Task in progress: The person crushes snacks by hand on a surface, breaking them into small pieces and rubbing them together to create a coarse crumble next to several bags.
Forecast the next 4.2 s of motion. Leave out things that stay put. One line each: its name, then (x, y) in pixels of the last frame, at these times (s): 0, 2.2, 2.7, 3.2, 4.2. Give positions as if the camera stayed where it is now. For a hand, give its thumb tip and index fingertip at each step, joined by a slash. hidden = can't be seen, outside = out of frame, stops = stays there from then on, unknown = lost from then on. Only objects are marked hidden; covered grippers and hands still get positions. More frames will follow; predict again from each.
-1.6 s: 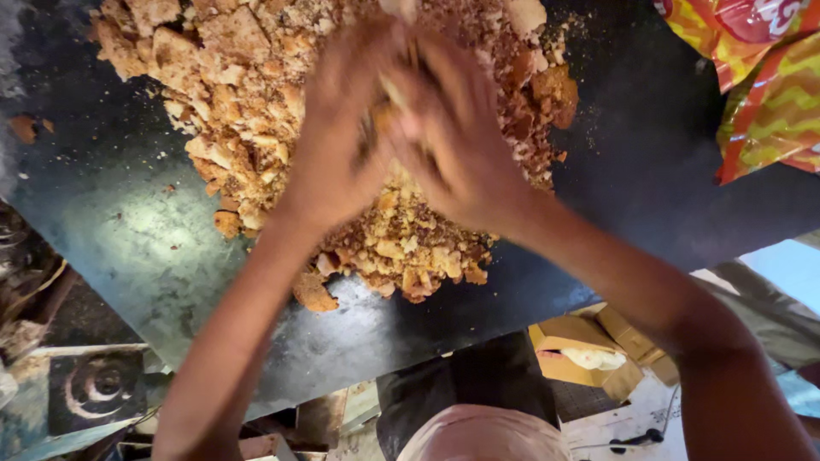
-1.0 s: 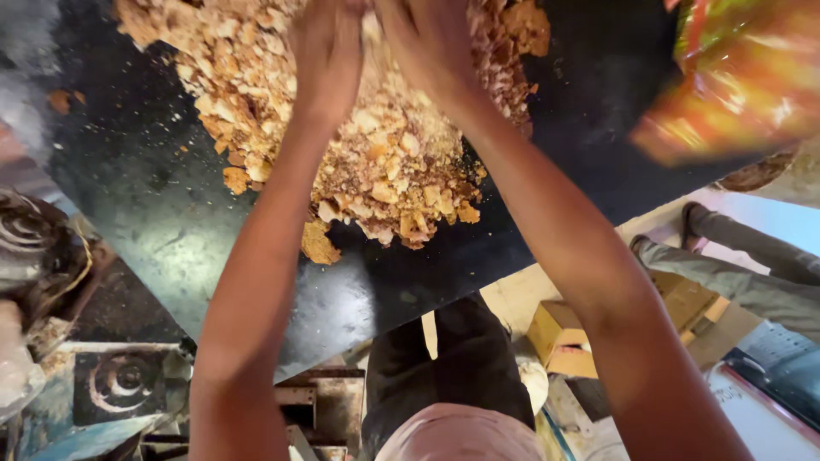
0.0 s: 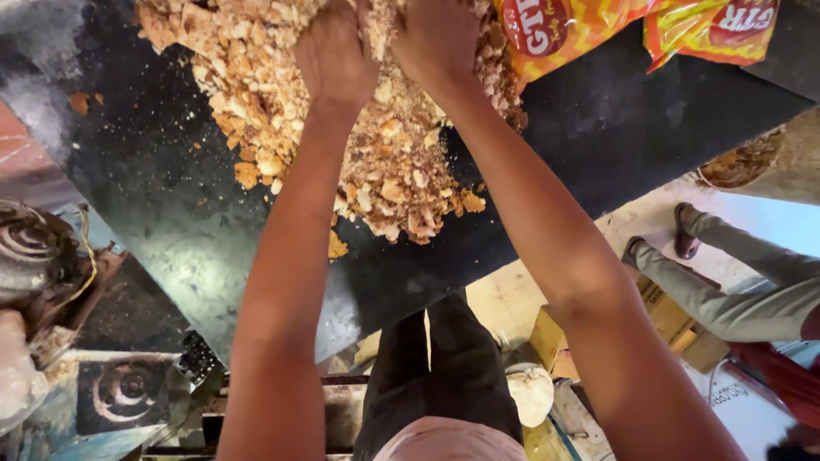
pile of crumbled snacks: (352, 90) (390, 80) (378, 102) (374, 92) (391, 115)
left hand: (354, 25)/(351, 39) outside (360, 60)/(368, 22) (374, 57)/(374, 54) (385, 137)/(380, 82)

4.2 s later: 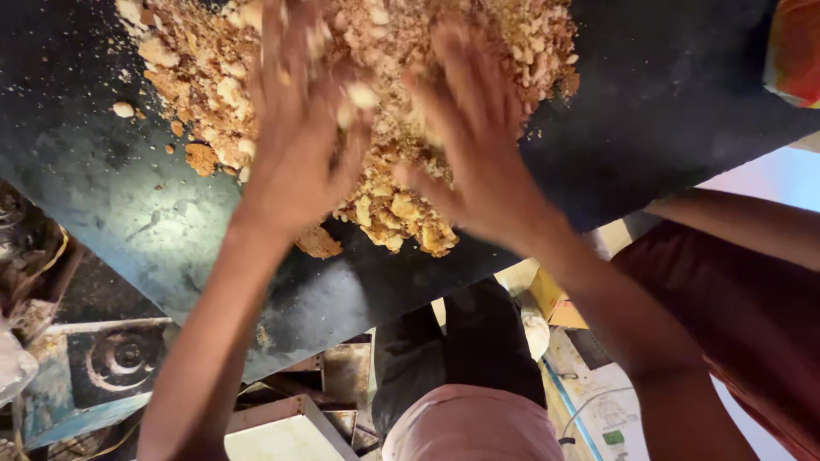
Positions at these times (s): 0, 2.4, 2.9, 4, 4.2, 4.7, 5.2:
pile of crumbled snacks: (372, 90) hidden (378, 68) (309, 42) (316, 8) outside outside

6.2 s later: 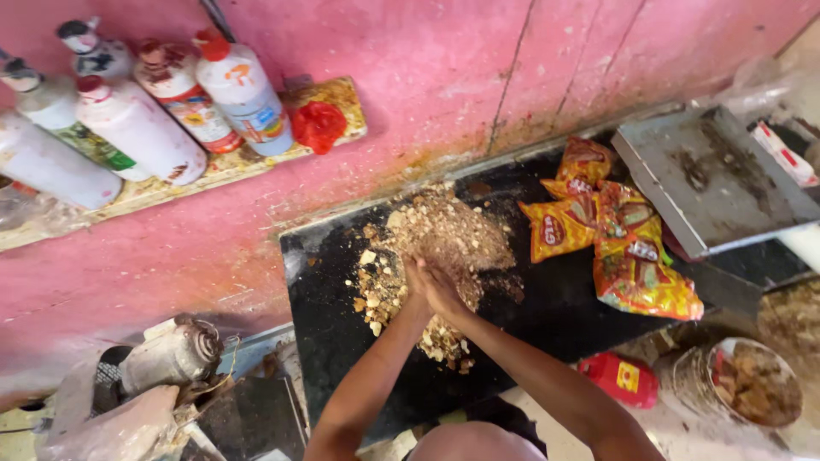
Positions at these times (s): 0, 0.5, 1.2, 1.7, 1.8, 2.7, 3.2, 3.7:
pile of crumbled snacks: (436, 262) (431, 275) (424, 321) (413, 319) (414, 321) (403, 317) (429, 307) (433, 290)
left hand: (408, 254)/(431, 253) (401, 260)/(430, 250) (420, 353)/(410, 327) (420, 398)/(382, 372) (409, 384)/(378, 362) (387, 328)/(405, 328) (424, 325)/(415, 313) (421, 343)/(420, 316)
right hand: (424, 262)/(420, 257) (422, 268)/(413, 259) (436, 412)/(419, 379) (424, 345)/(417, 342) (424, 331)/(425, 329) (406, 330)/(404, 329) (441, 325)/(441, 315) (439, 332)/(437, 326)

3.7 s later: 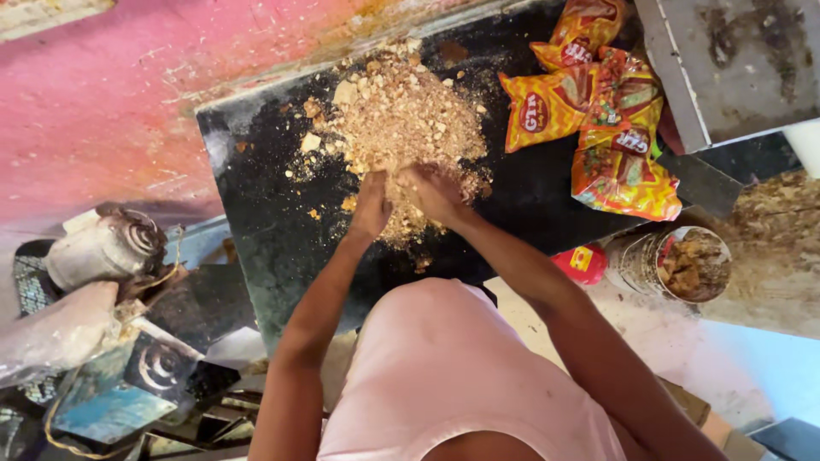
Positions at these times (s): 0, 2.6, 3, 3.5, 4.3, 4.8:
pile of crumbled snacks: (400, 141) (402, 175) (392, 151) (389, 152) (391, 161) (393, 160)
left hand: (386, 200)/(385, 172) (345, 122)/(349, 124) (334, 110)/(339, 111) (350, 120)/(362, 121) (349, 139)/(367, 134) (363, 144)/(385, 133)
right hand: (406, 188)/(404, 182) (358, 121)/(366, 119) (360, 89)/(352, 100) (377, 111)/(371, 104) (371, 115)/(363, 129) (374, 122)/(360, 104)

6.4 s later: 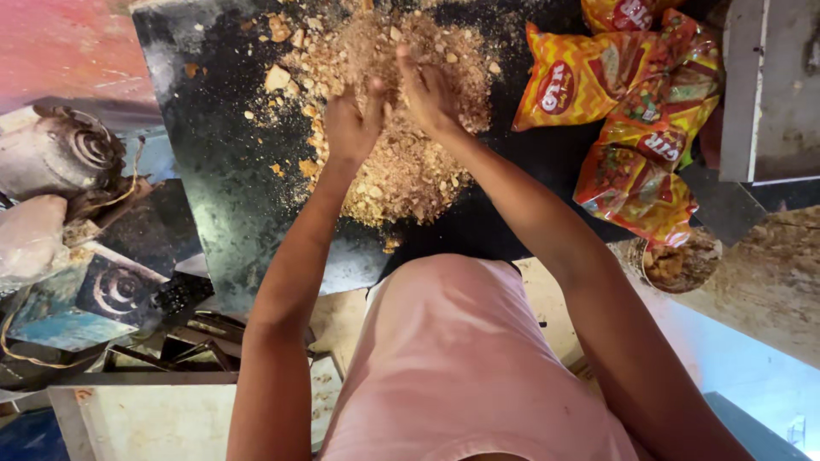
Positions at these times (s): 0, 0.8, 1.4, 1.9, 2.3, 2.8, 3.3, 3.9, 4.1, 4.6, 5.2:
pile of crumbled snacks: (387, 109) (382, 119) (386, 130) (385, 106) (404, 101) (398, 113) (416, 103) (445, 122) (442, 138) (437, 127) (430, 135)
left hand: (377, 95)/(371, 112) (371, 96)/(363, 101) (380, 111)/(367, 100) (365, 140)/(366, 114) (389, 166)/(382, 140) (372, 105)/(367, 118) (398, 145)/(402, 114) (409, 174)/(425, 147) (411, 143)/(418, 125) (409, 153)/(407, 145) (415, 168)/(417, 159)
right hand: (400, 65)/(409, 97) (387, 89)/(392, 102) (403, 101)/(411, 102) (414, 134)/(395, 109) (400, 160)/(411, 128) (412, 117)/(416, 103) (421, 169)/(421, 153) (462, 176)/(450, 159) (473, 128)/(462, 119) (463, 115)/(450, 103) (458, 150)/(444, 140)

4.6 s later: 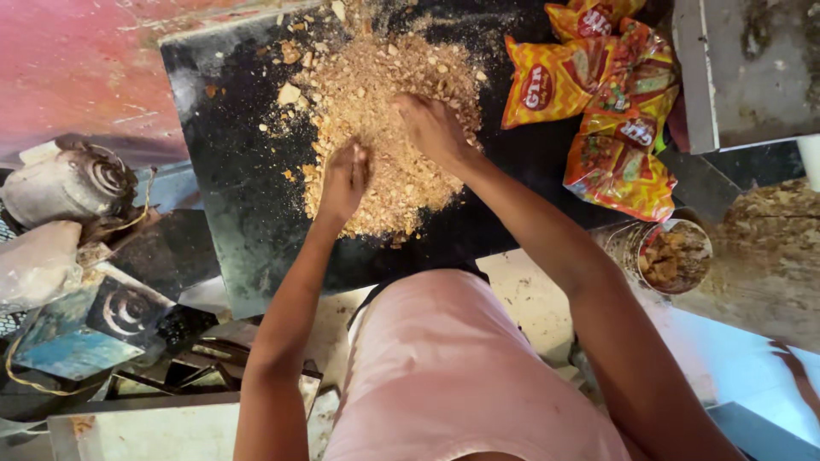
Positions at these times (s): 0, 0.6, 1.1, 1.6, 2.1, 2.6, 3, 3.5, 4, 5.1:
pile of crumbled snacks: (387, 128) (382, 136) (383, 142) (367, 144) (375, 141) (379, 152) (390, 133) (389, 156) (389, 145) (381, 157)
left hand: (363, 154)/(361, 147) (373, 169)/(374, 161) (330, 129)/(303, 106) (331, 107)/(349, 109) (336, 113)/(363, 106) (333, 121)/(371, 126) (348, 105)/(373, 101) (374, 100)/(399, 98) (356, 67)/(329, 37) (342, 97)/(360, 87)
right hand: (410, 115)/(397, 105) (409, 148)/(394, 139) (425, 181)/(422, 146) (373, 66)/(377, 95) (363, 143)/(352, 108) (372, 100)/(363, 129) (369, 104)/(368, 77) (387, 98)/(381, 65) (445, 79)/(459, 48) (355, 117)/(352, 81)

